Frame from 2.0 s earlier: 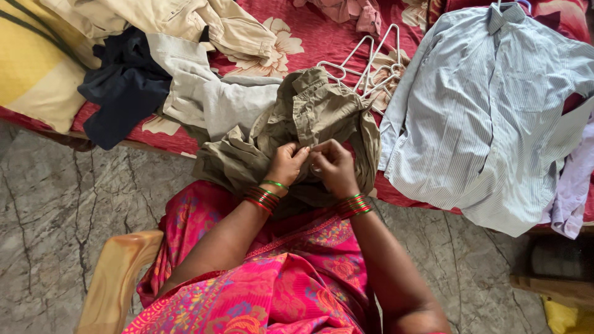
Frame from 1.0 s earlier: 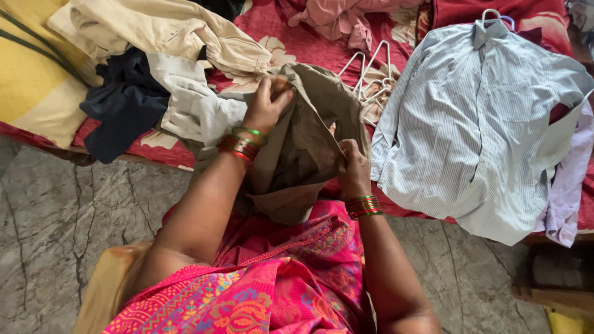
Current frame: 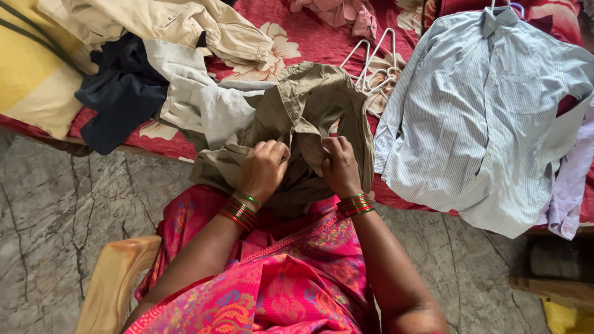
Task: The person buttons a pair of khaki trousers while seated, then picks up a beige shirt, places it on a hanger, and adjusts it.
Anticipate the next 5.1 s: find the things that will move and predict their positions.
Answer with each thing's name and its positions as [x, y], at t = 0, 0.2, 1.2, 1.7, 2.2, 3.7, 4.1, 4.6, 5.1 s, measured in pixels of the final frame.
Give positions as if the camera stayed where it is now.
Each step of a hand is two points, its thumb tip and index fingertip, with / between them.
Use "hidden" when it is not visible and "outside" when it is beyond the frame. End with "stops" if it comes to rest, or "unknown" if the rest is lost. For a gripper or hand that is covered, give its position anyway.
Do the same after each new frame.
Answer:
left hand: [288, 161]/[285, 154] [290, 161]/[287, 154] [295, 161]/[289, 158] [300, 167]/[297, 166] [296, 168]/[296, 160] [301, 171]/[299, 163] [297, 162]/[293, 160] [294, 163]/[294, 159] [299, 155]/[301, 153]
right hand: [328, 158]/[325, 140] [318, 154]/[323, 137] [307, 166]/[305, 164] [299, 169]/[302, 170] [307, 163]/[306, 162] [307, 163]/[312, 162] [305, 162]/[309, 157] [304, 163]/[306, 160] [310, 157]/[311, 155]

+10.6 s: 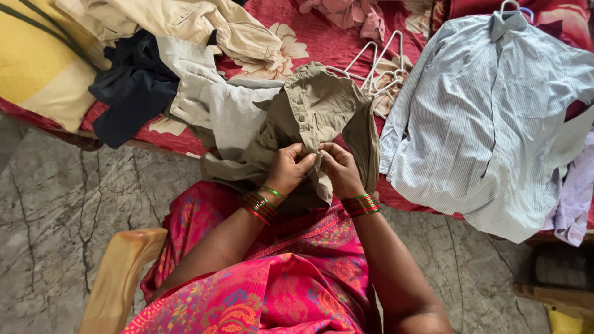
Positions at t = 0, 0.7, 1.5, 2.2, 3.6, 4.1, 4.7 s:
olive khaki button-up garment: [304, 134] [310, 126] [295, 130] [294, 128] [297, 126] [292, 128] [290, 129]
left hand: [313, 156]/[316, 154] [311, 54]/[310, 46] [219, 152]/[209, 133] [246, 159]/[231, 135] [317, 195]/[331, 182] [285, 191]/[277, 179] [278, 166]/[272, 173]
right hand: [323, 152]/[318, 148] [352, 149]/[355, 135] [313, 172]/[308, 154] [315, 176]/[317, 172] [290, 192]/[285, 184] [302, 176]/[307, 165] [319, 181]/[311, 171]

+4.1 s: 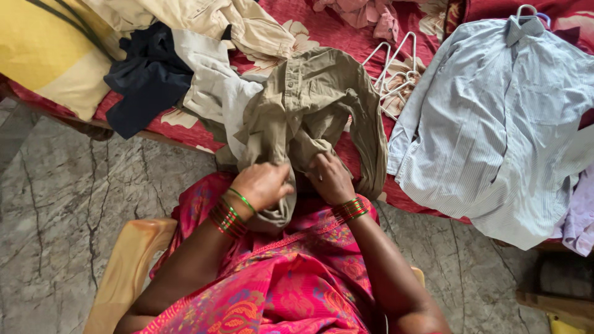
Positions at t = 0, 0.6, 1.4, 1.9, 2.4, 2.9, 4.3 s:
left hand: [293, 190]/[285, 178] [285, 165]/[279, 172] [305, 187]/[307, 171] [309, 166]/[311, 170] [288, 163]/[280, 159] [262, 156]/[265, 150] [295, 167]/[297, 166]
right hand: [309, 176]/[315, 165] [326, 182]/[319, 171] [302, 175]/[312, 159] [314, 169]/[315, 166] [317, 167]/[320, 167] [310, 171]/[313, 172] [304, 168]/[309, 166]

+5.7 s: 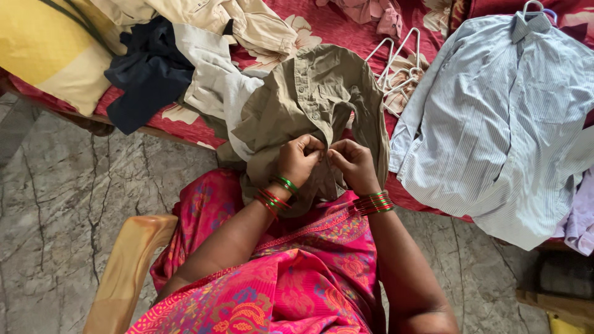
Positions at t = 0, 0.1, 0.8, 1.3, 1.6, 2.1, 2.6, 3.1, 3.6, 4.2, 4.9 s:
olive khaki button-up garment: [308, 124] [308, 124] [309, 125] [309, 124] [310, 124] [313, 124] [316, 126] [324, 121] [325, 125] [322, 120] [313, 120]
left hand: [320, 150]/[322, 147] [320, 151]/[322, 147] [318, 147]/[314, 149] [314, 148]/[312, 148] [317, 149]/[315, 148] [319, 149]/[313, 147] [322, 150]/[320, 146] [337, 140]/[336, 132] [357, 95]/[358, 86] [342, 131]/[338, 124] [337, 141]/[336, 141]
right hand: [331, 151]/[330, 153] [330, 152]/[329, 153] [321, 157]/[324, 152] [321, 157]/[322, 153] [324, 160]/[325, 154] [326, 156]/[325, 152] [330, 159]/[332, 154] [346, 142]/[344, 139] [352, 143]/[354, 130] [353, 139]/[354, 129] [356, 136]/[352, 135]

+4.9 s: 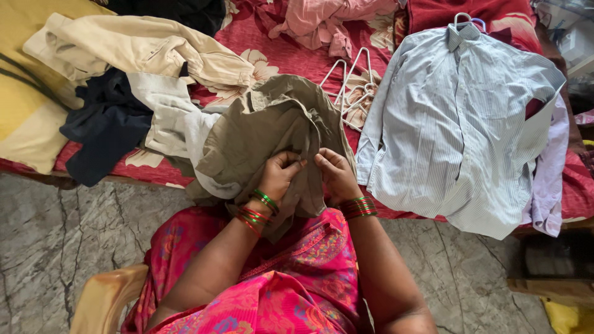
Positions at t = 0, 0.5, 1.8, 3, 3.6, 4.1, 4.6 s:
right hand: [319, 156]/[315, 155] [312, 159]/[310, 159] [306, 161]/[305, 158] [297, 167]/[300, 165] [299, 167]/[301, 168] [296, 167]/[299, 164] [302, 171]/[307, 163]

